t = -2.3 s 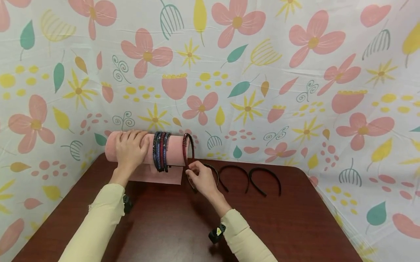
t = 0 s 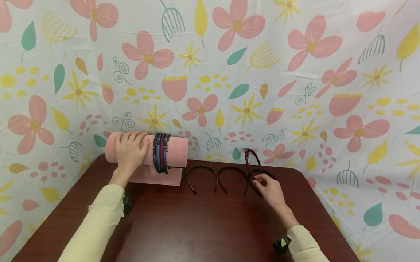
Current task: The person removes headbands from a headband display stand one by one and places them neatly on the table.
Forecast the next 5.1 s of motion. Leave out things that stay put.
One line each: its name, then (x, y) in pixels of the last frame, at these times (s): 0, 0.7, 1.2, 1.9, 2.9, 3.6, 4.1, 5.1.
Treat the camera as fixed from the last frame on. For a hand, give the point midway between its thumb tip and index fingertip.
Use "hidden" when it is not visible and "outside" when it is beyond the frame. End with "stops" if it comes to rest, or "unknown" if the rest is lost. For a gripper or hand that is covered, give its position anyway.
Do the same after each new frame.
dark red headband: (249, 153) (271, 159) (279, 162) (286, 167) (284, 172) (289, 171) stops
right hand: (261, 181) (280, 184) (287, 188) (292, 193) (292, 192) (296, 191) (296, 193) (267, 179)

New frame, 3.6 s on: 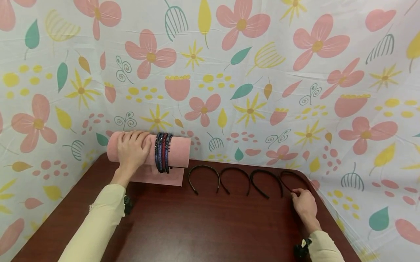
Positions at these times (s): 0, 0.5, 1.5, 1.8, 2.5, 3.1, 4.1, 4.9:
right hand: (300, 193) (299, 195) (270, 180) (261, 177) (240, 169) (225, 167) (194, 155) (174, 145)

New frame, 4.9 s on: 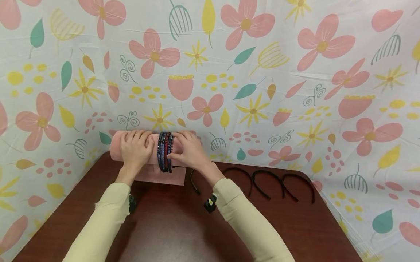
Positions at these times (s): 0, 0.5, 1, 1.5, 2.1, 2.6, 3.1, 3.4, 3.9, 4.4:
black and blue patterned headband: (169, 148) (170, 148) (172, 148) (179, 148) (186, 148) (189, 149) (192, 152) (194, 156) (194, 169) (197, 182)
right hand: (177, 145) (173, 146) (176, 148) (183, 148) (189, 148) (192, 149) (195, 151) (198, 156) (201, 169) (202, 181)

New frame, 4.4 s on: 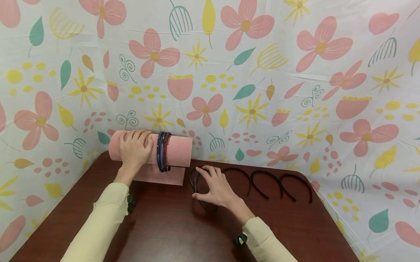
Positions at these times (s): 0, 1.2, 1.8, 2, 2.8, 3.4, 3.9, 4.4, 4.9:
black and blue patterned headband: (196, 181) (199, 199) (200, 197) (204, 192) stops
right hand: (201, 181) (202, 203) (201, 195) (200, 188) (193, 168) (185, 155) (176, 148) (171, 145) (171, 145)

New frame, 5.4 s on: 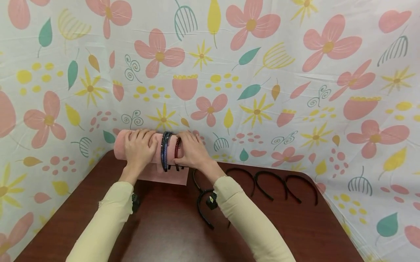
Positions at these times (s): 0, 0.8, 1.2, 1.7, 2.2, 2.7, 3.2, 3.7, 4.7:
red toothed headband: (177, 148) (183, 148) (190, 149) (198, 151) (209, 158) (219, 166) (227, 177) (234, 187) (241, 202)
right hand: (182, 148) (188, 149) (194, 149) (204, 152) (213, 159) (223, 166) (231, 177) (237, 188) (242, 204)

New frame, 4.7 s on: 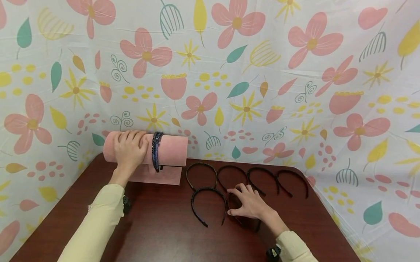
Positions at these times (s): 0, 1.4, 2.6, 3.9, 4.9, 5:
blue-purple headband: (157, 150) (157, 150) (157, 150) (156, 149) (168, 151) (170, 151)
right hand: (234, 201) (221, 175) (187, 155) (160, 146) (173, 149) (174, 149)

